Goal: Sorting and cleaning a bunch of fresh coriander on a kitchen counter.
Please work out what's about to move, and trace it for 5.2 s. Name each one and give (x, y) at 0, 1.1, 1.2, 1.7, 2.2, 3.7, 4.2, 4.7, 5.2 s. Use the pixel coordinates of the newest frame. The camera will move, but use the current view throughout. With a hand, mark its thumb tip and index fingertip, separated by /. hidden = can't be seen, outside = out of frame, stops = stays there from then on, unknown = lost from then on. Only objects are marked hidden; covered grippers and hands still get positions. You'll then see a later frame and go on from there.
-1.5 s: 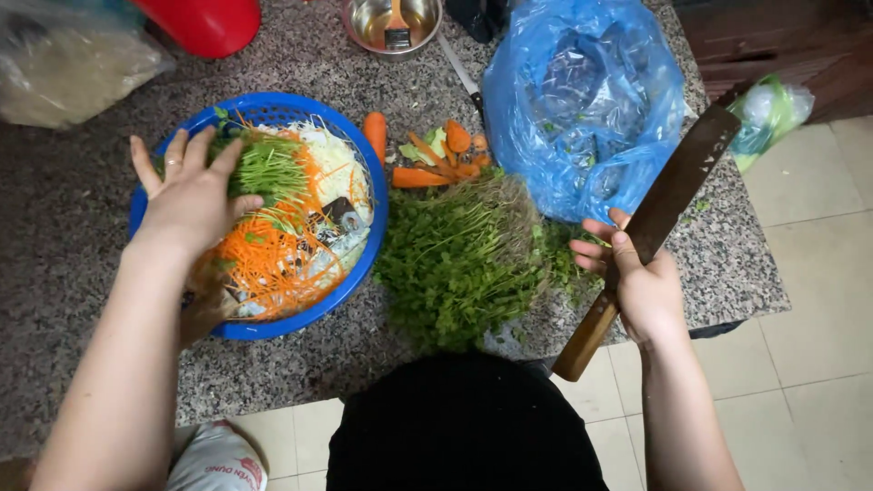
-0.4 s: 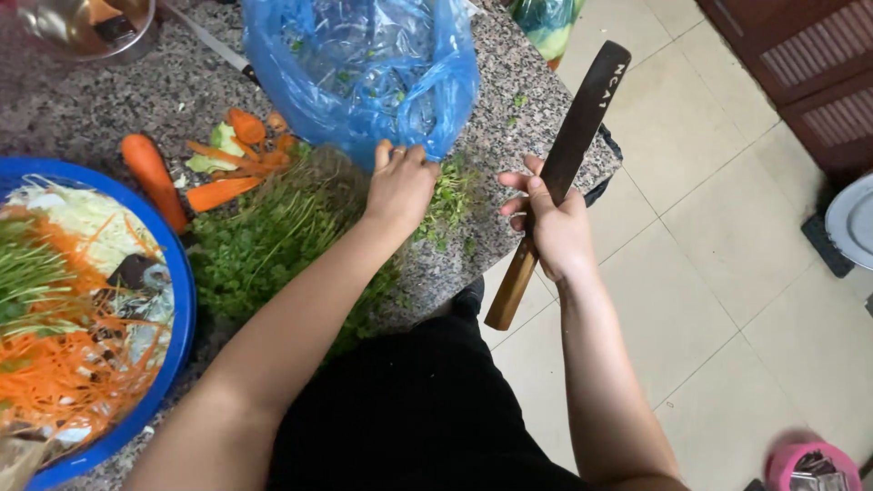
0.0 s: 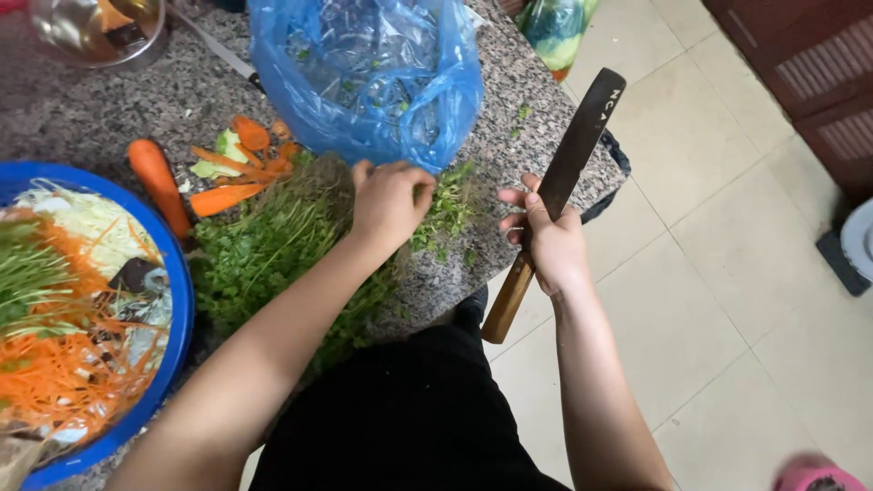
large knife with wooden handle: (557, 196) (453, 197) (453, 197) (457, 190) (451, 191) (450, 222) (441, 223) (445, 233) (413, 232)
pile of trimmed coriander: (20, 280) (20, 280) (20, 280) (20, 263) (23, 239) outside stops
left hand: (425, 192)/(426, 192) (22, 299)/(3, 269) (89, 288)/(94, 272) (38, 297)/outside (24, 270)/outside (313, 271)/(278, 203) (339, 275)/(337, 257) (323, 260)/(312, 251) (299, 245)/(290, 235)
right hand: (533, 193)/(525, 177) (429, 207)/(422, 188) (428, 206)/(422, 186) (432, 201)/(426, 180) (426, 203)/(416, 184) (434, 236)/(425, 213) (426, 238)/(420, 212) (431, 248)/(423, 224) (389, 251)/(388, 231)

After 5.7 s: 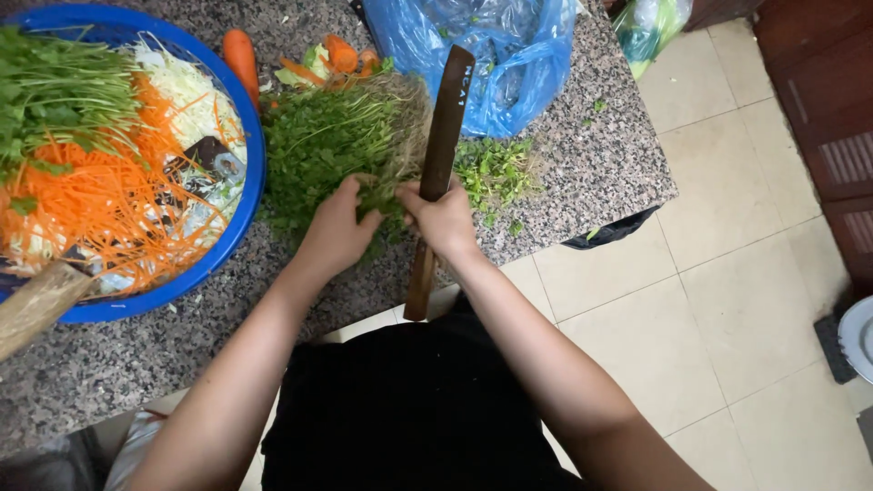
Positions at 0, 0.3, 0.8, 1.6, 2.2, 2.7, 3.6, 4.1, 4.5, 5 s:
large knife with wooden handle: (436, 177) (429, 190) (428, 192) (569, 169) (559, 169) (567, 167) (559, 163) (532, 178) (509, 196) (519, 183)
small bunch of coriander: (374, 205) (358, 188) (250, 157) (468, 187) (474, 189) (472, 191) (471, 195) (448, 178) (462, 185) (458, 187)
left hand: (381, 211)/(369, 184) (355, 191)/(354, 171) (260, 169)/(267, 154) (459, 197)/(460, 161) (473, 204)/(475, 165) (464, 194)/(471, 173) (466, 197)/(474, 186) (460, 165)/(468, 162) (475, 177)/(471, 167) (466, 164)/(464, 147)
right hand: (400, 191)/(407, 189) (404, 206)/(411, 193) (399, 208)/(410, 201) (503, 189)/(522, 157) (499, 179)/(524, 152) (508, 169)/(531, 143) (494, 165)/(516, 141) (556, 168)/(509, 173) (523, 187)/(501, 168) (545, 177)/(495, 181)

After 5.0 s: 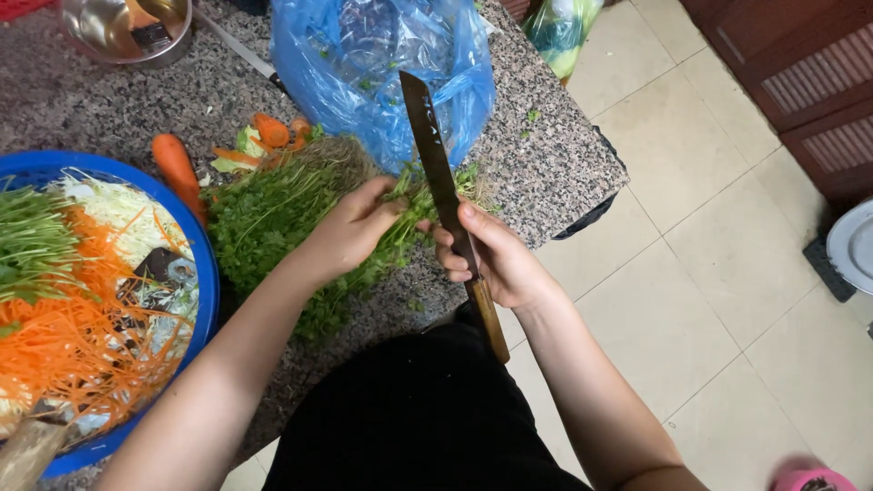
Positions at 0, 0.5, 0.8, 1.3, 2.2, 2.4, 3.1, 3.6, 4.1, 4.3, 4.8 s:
large knife with wooden handle: (449, 213) (442, 213) (438, 219) (435, 219) (434, 225) (443, 215) (440, 236) (430, 224) (453, 233) (454, 231) (475, 218)
small bunch of coriander: (398, 225) (394, 228) (394, 228) (392, 228) (392, 236) (392, 234) (392, 223) (389, 227) (397, 230) (395, 231) (382, 241)
left hand: (398, 204)/(396, 184) (407, 201)/(401, 206) (408, 206)/(407, 207) (404, 198)/(403, 208) (404, 214)/(386, 233) (395, 219)/(376, 231) (398, 215)/(394, 209) (394, 206)/(395, 197) (421, 214)/(425, 198) (419, 216)/(425, 207) (416, 209)/(408, 218)
right hand: (469, 204)/(427, 216) (460, 204)/(433, 201) (450, 211)/(421, 198) (450, 207)/(418, 193) (450, 209)/(422, 207) (460, 199)/(440, 220) (438, 231)/(424, 189) (431, 228)/(441, 190) (448, 207)/(446, 206) (455, 202)/(452, 216) (464, 200)/(455, 208)

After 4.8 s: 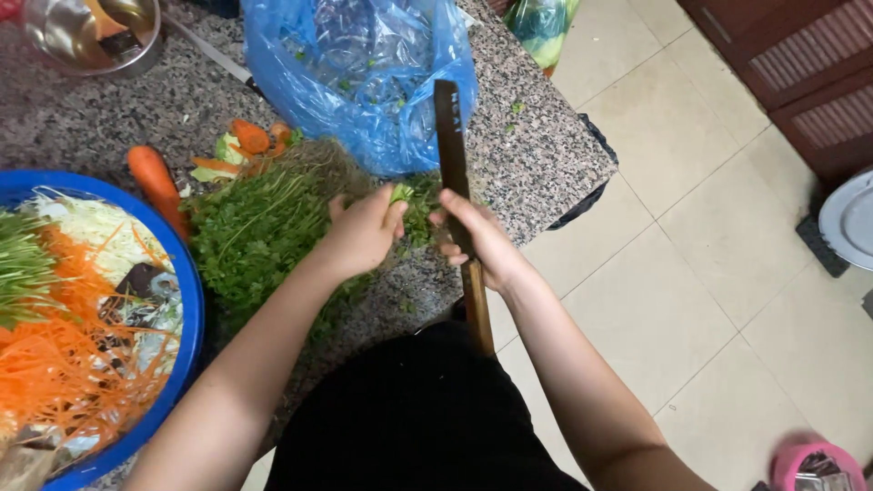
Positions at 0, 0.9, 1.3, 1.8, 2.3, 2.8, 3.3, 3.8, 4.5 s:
large knife with wooden handle: (461, 211) (458, 187) (457, 189) (478, 183) (521, 164) (509, 161) (498, 163) (493, 165) (475, 181)
small bunch of coriander: (368, 239) (386, 260) (388, 260) (395, 247) (387, 238) stops
left hand: (401, 205)/(394, 214) (417, 209)/(431, 228) (409, 202)/(431, 202) (423, 238)/(432, 225) (407, 228)/(371, 185) (401, 227)/(364, 183) (394, 232)/(366, 176) (400, 223)/(360, 175) (400, 231)/(371, 178)
right hand: (448, 194)/(441, 202) (421, 205)/(412, 176) (417, 207)/(410, 180) (435, 193)/(438, 162) (497, 158)/(473, 135) (475, 166)/(452, 133) (464, 176)/(439, 142) (466, 174)/(459, 145) (452, 190)/(476, 143)

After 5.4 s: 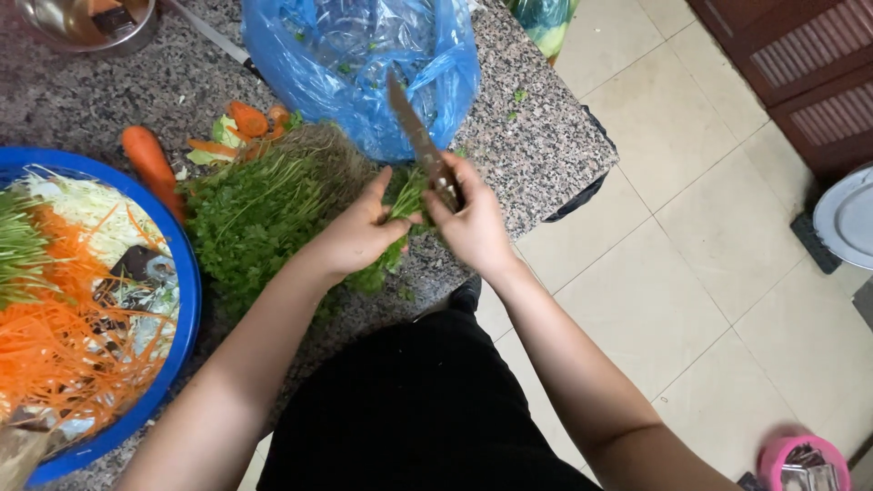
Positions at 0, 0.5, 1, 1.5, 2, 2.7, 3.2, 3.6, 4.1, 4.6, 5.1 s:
large knife with wooden handle: (442, 177) (425, 207) (483, 193) (491, 181) (485, 174) (469, 189) (483, 191) (460, 193) (453, 190) (455, 182) (489, 202)
small bunch of coriander: (387, 232) (389, 245) (390, 228) (385, 224) (386, 222) (388, 221) (193, 226) outside outside outside hidden
left hand: (411, 223)/(383, 170) (395, 192)/(411, 206) (404, 211)/(407, 194) (411, 212)/(418, 198) (398, 223)/(363, 152) (394, 231)/(375, 150) (193, 196)/(204, 166) outside outside (326, 262)/(327, 254) (344, 274)/(330, 247)
right hand: (427, 199)/(434, 157) (413, 231)/(406, 186) (443, 206)/(462, 163) (458, 186)/(476, 151) (450, 189)/(455, 160) (450, 205)/(442, 165) (457, 183)/(456, 159) (430, 191)/(428, 165) (427, 188)/(422, 166) (425, 176)/(423, 154) (467, 195)/(464, 171)

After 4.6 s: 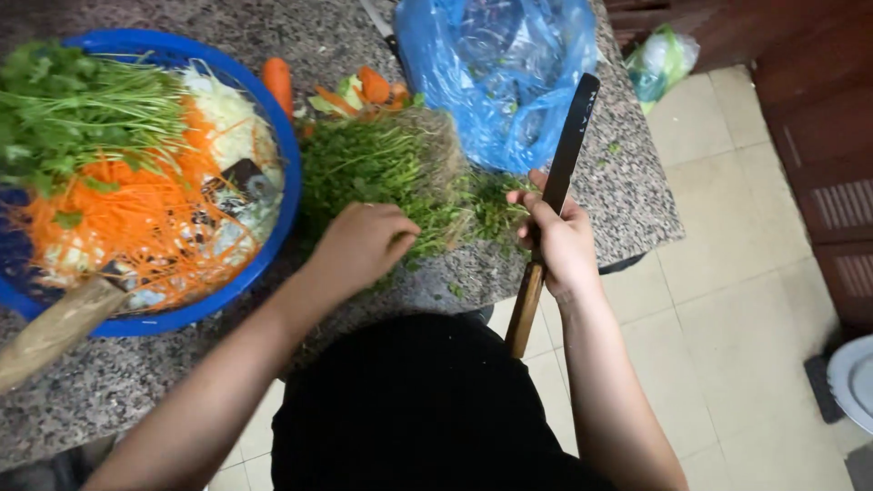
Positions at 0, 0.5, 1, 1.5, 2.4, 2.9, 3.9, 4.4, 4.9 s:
large knife with wooden handle: (551, 211) (573, 240) (569, 240) (568, 249) (558, 238) (546, 230) (505, 234) (506, 243) (515, 245)
small bunch of coriander: hidden hidden (402, 230) (395, 225) (382, 228) (424, 216) (472, 217) (468, 218) (463, 225)
left hand: (412, 239)/(414, 232) (409, 257)/(408, 228) (414, 262)/(417, 228) (411, 249)/(403, 227) (377, 183)/(401, 189) (454, 199)/(447, 188) (480, 216)/(480, 209) (478, 219)/(478, 215) (486, 224)/(483, 221)
right hand: (529, 195)/(529, 176) (556, 226)/(557, 205) (550, 226)/(551, 204) (546, 236)/(551, 215) (561, 213)/(539, 198) (578, 221)/(535, 197) (507, 237)/(510, 208) (507, 237)/(503, 209) (515, 214)/(504, 219)

